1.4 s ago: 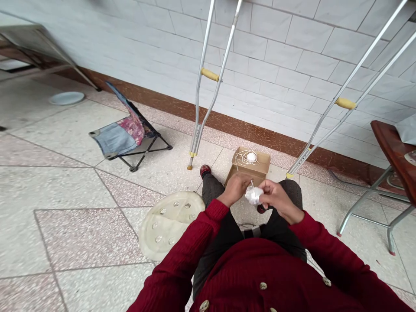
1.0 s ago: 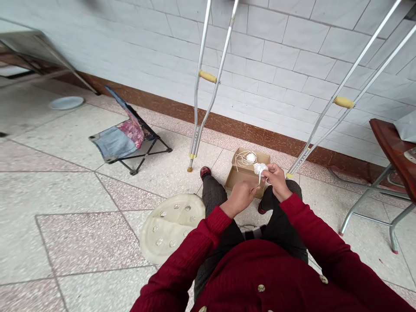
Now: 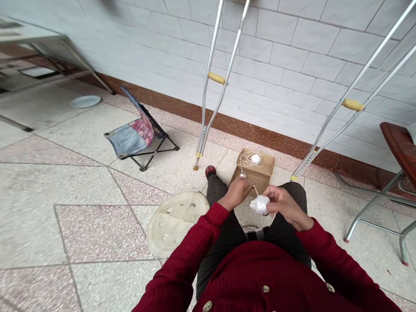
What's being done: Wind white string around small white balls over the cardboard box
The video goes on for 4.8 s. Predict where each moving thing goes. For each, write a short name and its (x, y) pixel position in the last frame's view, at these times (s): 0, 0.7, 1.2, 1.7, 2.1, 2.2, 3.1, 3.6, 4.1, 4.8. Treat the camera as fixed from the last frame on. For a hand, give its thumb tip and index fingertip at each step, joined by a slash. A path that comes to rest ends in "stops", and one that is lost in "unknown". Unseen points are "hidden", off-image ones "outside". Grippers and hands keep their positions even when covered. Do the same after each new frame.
large ball of white string: (261, 205) (258, 213) (265, 179) (262, 196) (266, 183) (263, 196) (263, 166) (256, 208) (266, 178) (262, 177)
left hand: (255, 185)/(256, 189) (253, 182)/(256, 184) (258, 193)/(258, 198) (261, 187)/(258, 190) (256, 199)/(255, 205) (254, 201)/(255, 207) (259, 185)/(258, 190) (253, 180)/(252, 184) (256, 193)/(255, 198) (259, 191)/(259, 195)
right hand: (265, 205)/(265, 198) (262, 212)/(262, 206) (268, 183)/(270, 178) (264, 199)/(266, 194) (268, 186)/(271, 182) (266, 197)/(267, 189) (264, 170)/(267, 166) (259, 210)/(259, 203) (269, 183)/(270, 177) (265, 180)/(266, 176)

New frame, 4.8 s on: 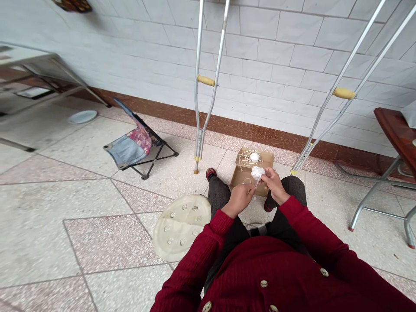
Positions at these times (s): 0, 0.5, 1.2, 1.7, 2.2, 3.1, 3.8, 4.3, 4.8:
large ball of white string: (258, 173) (263, 175) (275, 154) (275, 138) (278, 137) (277, 139) (271, 141) (274, 142) (279, 140)
left hand: (256, 187)/(256, 192) (250, 193)/(250, 200) (257, 194)/(259, 201) (250, 162)/(253, 158) (265, 170)/(270, 176) (270, 171)/(270, 171) (268, 168)/(269, 167) (263, 176)/(267, 180) (253, 182)/(258, 180)
right hand: (260, 176)/(262, 172) (264, 177)/(264, 168) (276, 156)/(275, 148) (276, 142)/(275, 132) (279, 139)/(278, 129) (278, 142)/(276, 133) (272, 144)/(270, 135) (275, 145)/(274, 135) (279, 142)/(278, 134)

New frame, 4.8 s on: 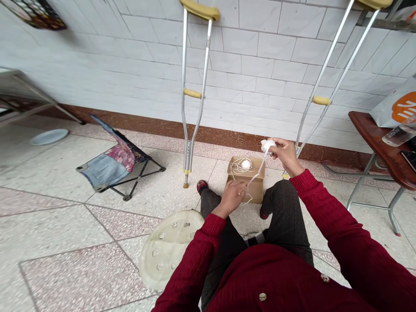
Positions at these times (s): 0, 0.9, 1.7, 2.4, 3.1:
large ball of white string: (268, 146) (269, 151) (266, 157) (271, 156) (269, 153)
left hand: (247, 190)/(252, 187) (262, 198)/(264, 207) (262, 178)/(262, 179) (263, 192)/(268, 202) (253, 176)/(252, 166)
right hand: (268, 149)/(267, 141) (269, 153)/(268, 145) (267, 158)/(264, 150) (271, 157)/(270, 149) (269, 156)/(267, 147)

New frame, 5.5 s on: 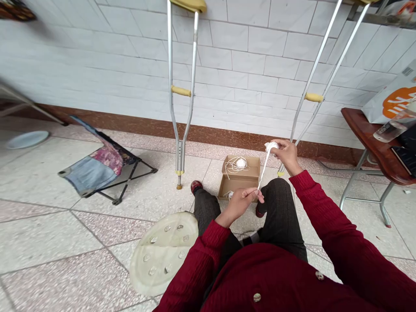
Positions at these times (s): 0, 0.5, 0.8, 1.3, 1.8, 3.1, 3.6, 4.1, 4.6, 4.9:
large ball of white string: hidden (265, 151) (265, 156) (258, 161) (253, 189) (245, 211) (254, 203) (248, 205) (253, 195) (251, 184)
left hand: (259, 192)/(263, 201) (260, 180)/(264, 184) (254, 191)/(258, 201) (252, 200)/(254, 211) (251, 174)/(249, 180) (240, 206)/(243, 213) (251, 195)/(249, 200) (241, 203)/(243, 210) (249, 200)/(250, 204) (244, 202)/(246, 207)

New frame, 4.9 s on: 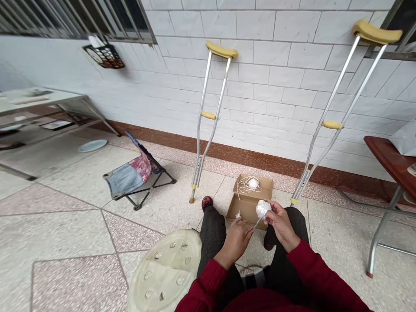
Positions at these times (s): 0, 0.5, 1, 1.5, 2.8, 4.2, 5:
large ball of white string: (263, 210) (263, 200) (262, 192) (256, 203) (261, 209) (270, 192) (259, 224)
left hand: (254, 230)/(255, 236) (248, 223)/(249, 229) (261, 215)/(262, 204) (251, 230)/(250, 244) (258, 238)/(256, 253) (245, 227)/(249, 241) (256, 226)/(253, 233)
right hand: (266, 211)/(266, 204) (266, 202)/(266, 194) (263, 196)/(262, 187) (259, 205)/(255, 199) (261, 211)/(263, 206) (270, 196)/(271, 190) (258, 225)/(261, 224)

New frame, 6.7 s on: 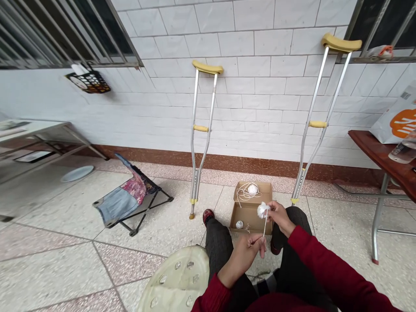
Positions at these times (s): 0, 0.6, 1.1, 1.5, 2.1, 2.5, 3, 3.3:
large ball of white string: (263, 211) (256, 248) (261, 230) (258, 231) (255, 261) (264, 223) (258, 252) (263, 232)
left hand: (265, 237)/(266, 253) (256, 232)/(254, 240) (263, 240)/(262, 244) (251, 246)/(250, 261) unknown
right hand: (264, 214)/(265, 209) (257, 250)/(258, 242) (261, 232)/(262, 225) (260, 233)/(256, 223) (257, 261)/(257, 253) (266, 221)/(267, 221) (260, 253)/(255, 244) (261, 235)/(263, 229)

